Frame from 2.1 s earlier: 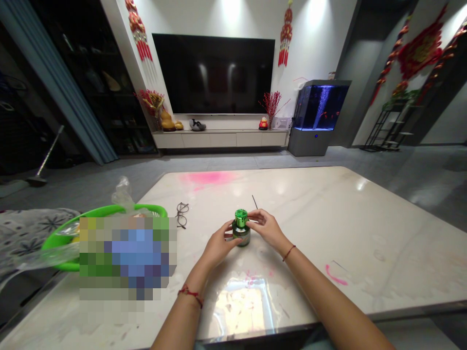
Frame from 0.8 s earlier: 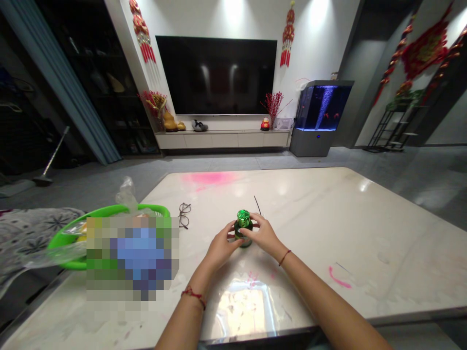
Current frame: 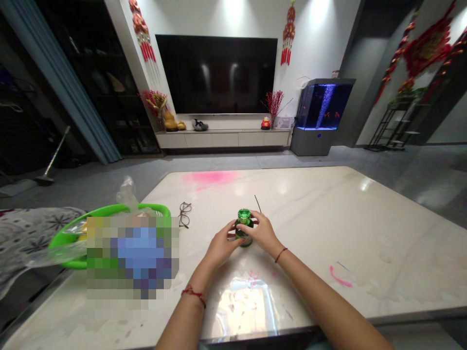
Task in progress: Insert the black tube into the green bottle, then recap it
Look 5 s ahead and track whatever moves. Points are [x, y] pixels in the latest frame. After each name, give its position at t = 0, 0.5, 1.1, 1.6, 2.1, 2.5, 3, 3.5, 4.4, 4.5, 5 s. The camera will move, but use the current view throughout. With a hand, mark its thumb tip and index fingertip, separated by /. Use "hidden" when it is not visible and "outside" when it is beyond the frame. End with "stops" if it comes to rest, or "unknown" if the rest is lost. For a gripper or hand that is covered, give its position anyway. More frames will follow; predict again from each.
right hand: [239, 226]/[241, 213] [245, 226]/[250, 206] [251, 223]/[248, 215] [243, 226]/[242, 212] [244, 225]/[246, 210] [246, 225]/[245, 211] [246, 227]/[245, 207] [240, 228]/[249, 205] [243, 229]/[248, 206] [242, 227]/[247, 208] [246, 227]/[249, 208]

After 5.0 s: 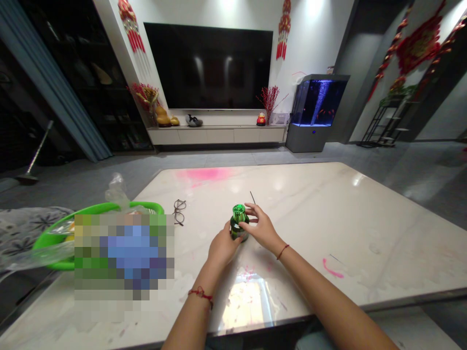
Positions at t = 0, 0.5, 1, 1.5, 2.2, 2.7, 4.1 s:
shiny green cap: [239, 213] [239, 213] [239, 213] [239, 211] [246, 208] [248, 209] [265, 223]
left hand: [242, 237]/[236, 222] [242, 236]/[236, 222] [242, 238]/[236, 222] [243, 237]/[235, 222] [241, 238]/[235, 221] [241, 238]/[234, 222] [241, 241]/[237, 250]
right hand: [241, 224]/[244, 205] [238, 224]/[242, 207] [238, 223]/[241, 210] [239, 221]/[241, 208] [243, 217]/[247, 206] [245, 218]/[249, 207] [265, 232]/[264, 220]

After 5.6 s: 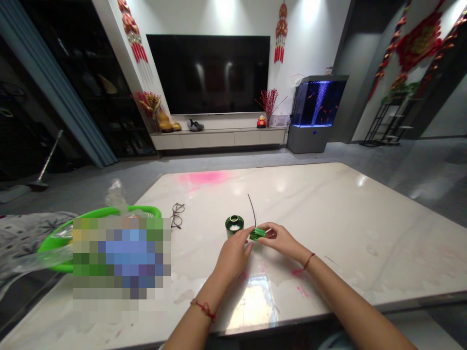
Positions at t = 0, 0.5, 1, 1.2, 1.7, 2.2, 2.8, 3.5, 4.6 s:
shiny green cap: [258, 234] [257, 230] [259, 228] [262, 223] [272, 226] [273, 227] hidden hidden [271, 229]
left hand: [251, 244]/[256, 228] [254, 240]/[252, 228] [258, 238]/[254, 227] [255, 234]/[252, 226] [234, 221]/[229, 216] [237, 231]/[229, 218] [238, 231]/[230, 218] [238, 231]/[229, 218] [241, 228]/[242, 224]
right hand: [260, 241]/[257, 230] [258, 237]/[259, 220] [260, 234]/[260, 221] [264, 225]/[266, 216] [272, 230]/[275, 223] [270, 229]/[273, 215] [259, 231]/[260, 226] [264, 218]/[264, 217] [259, 210]/[260, 213]

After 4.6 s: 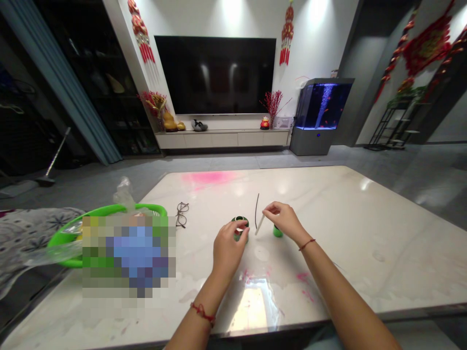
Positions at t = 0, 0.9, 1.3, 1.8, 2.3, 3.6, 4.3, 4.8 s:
short white wick stick: [260, 223] [255, 220] [255, 215] [247, 212] [242, 212] hidden hidden hidden
left hand: [247, 229]/[248, 225] [247, 230]/[249, 228] [243, 227]/[242, 222] [236, 227]/[234, 221] [235, 225]/[230, 218] [235, 226]/[232, 220] stops
right hand: [264, 211]/[265, 214] [266, 209]/[265, 206] [269, 203]/[270, 204] [256, 204]/[257, 206] [245, 211]/[243, 211] [241, 217]/[239, 218] [239, 219]/[237, 219] [242, 217]/[239, 215]

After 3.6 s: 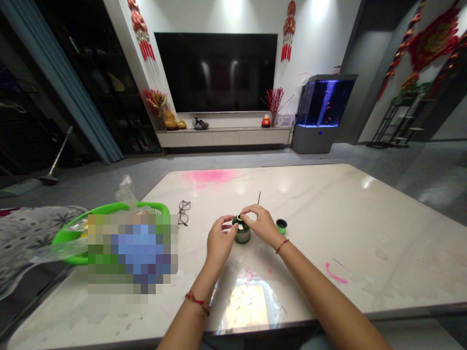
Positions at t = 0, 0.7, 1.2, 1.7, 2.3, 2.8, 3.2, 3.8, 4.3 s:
thin black tube: [259, 199] [259, 199] [259, 199] [259, 199] [259, 199] [242, 214] [240, 203] [230, 203] [234, 216]
left hand: [237, 224]/[234, 218] [237, 224]/[236, 220] [237, 223]/[236, 219] [237, 223]/[236, 220] [237, 223]/[236, 220] [235, 223]/[236, 220] [233, 224]/[236, 221] [219, 214]/[215, 207] [202, 216]/[202, 212]
right hand: [243, 215]/[241, 216] [241, 217]/[239, 218] [244, 215]/[241, 213] [264, 216]/[264, 219] [258, 227]/[260, 228] [261, 227]/[261, 228] [263, 213]/[261, 216] [263, 212]/[263, 215] [266, 219]/[267, 223]

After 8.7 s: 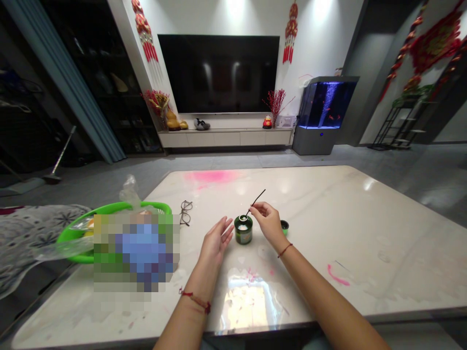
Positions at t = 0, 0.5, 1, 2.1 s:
right hand: [251, 208]/[251, 208] [252, 208]/[252, 208] [253, 217]/[253, 211] [236, 234]/[246, 216]

